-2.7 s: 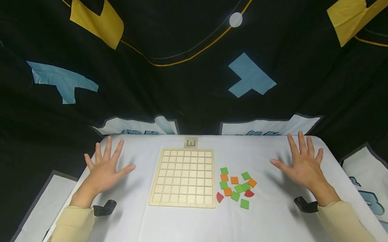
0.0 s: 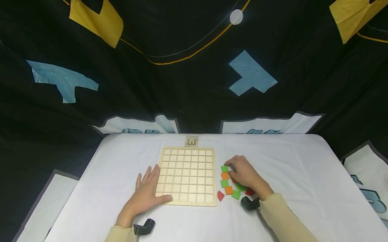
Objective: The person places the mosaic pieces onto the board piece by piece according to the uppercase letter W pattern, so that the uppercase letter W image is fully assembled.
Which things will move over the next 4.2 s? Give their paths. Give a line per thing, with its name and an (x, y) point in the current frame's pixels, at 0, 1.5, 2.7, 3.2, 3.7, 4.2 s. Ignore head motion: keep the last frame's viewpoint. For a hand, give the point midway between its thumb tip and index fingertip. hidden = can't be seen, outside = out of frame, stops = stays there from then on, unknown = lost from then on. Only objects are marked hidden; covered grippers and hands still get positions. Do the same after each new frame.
green square tile: (225, 169) (222, 167) (204, 164) stops
right hand: (222, 168) (218, 167) (201, 164) (200, 165) stops

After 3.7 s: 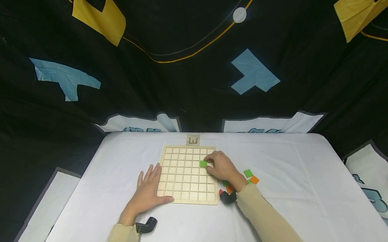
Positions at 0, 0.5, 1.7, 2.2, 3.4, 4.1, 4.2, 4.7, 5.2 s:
right hand: (201, 163) (199, 163) (218, 166) (226, 176) (228, 187) (226, 190) (226, 190) (226, 188) (223, 185)

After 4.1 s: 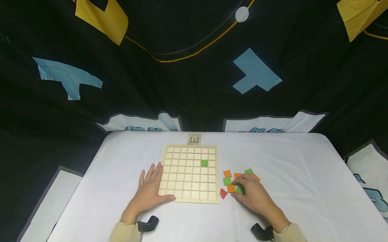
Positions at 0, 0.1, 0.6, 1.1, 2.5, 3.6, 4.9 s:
orange square tile: (231, 189) (231, 189) (232, 187) (228, 184) (211, 175) (205, 170) (205, 170)
right hand: (227, 189) (227, 189) (227, 188) (224, 184) (207, 175) (202, 170) (201, 170)

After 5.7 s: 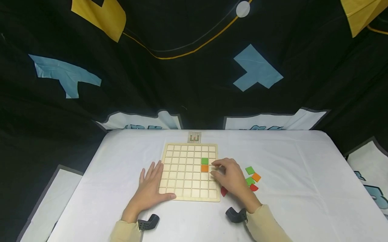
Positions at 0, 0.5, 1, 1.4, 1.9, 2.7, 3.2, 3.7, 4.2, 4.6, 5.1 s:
green square tile: hidden (228, 180) (228, 180) (228, 180) (228, 180) (227, 182) (227, 181) (228, 178) (227, 178) (222, 177) (215, 177)
right hand: (207, 168) (221, 168) (228, 174) (226, 179) (225, 180) (225, 182) (225, 181) (226, 178) (225, 178) (219, 177) (212, 176)

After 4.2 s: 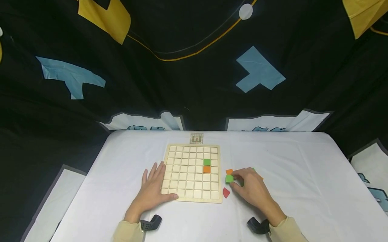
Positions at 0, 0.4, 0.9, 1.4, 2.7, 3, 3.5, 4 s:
green square tile: (229, 179) (225, 178) (217, 178) (210, 178) (207, 177) stops
right hand: (227, 179) (221, 178) (214, 177) (207, 177) (204, 176) (204, 176) (205, 176) (215, 176)

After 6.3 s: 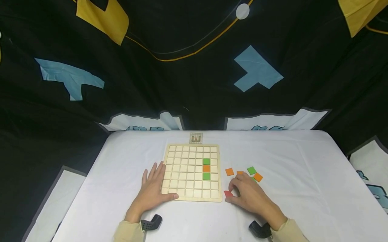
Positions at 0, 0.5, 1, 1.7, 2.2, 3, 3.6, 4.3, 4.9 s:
red quarter-circle tile: (228, 194) (230, 195) (230, 196) (233, 196) (232, 196) (229, 194) (218, 189) (209, 186) (206, 185)
right hand: (223, 195) (223, 193) (224, 196) (227, 197) (226, 196) (223, 194) (212, 189) (203, 185) (203, 184)

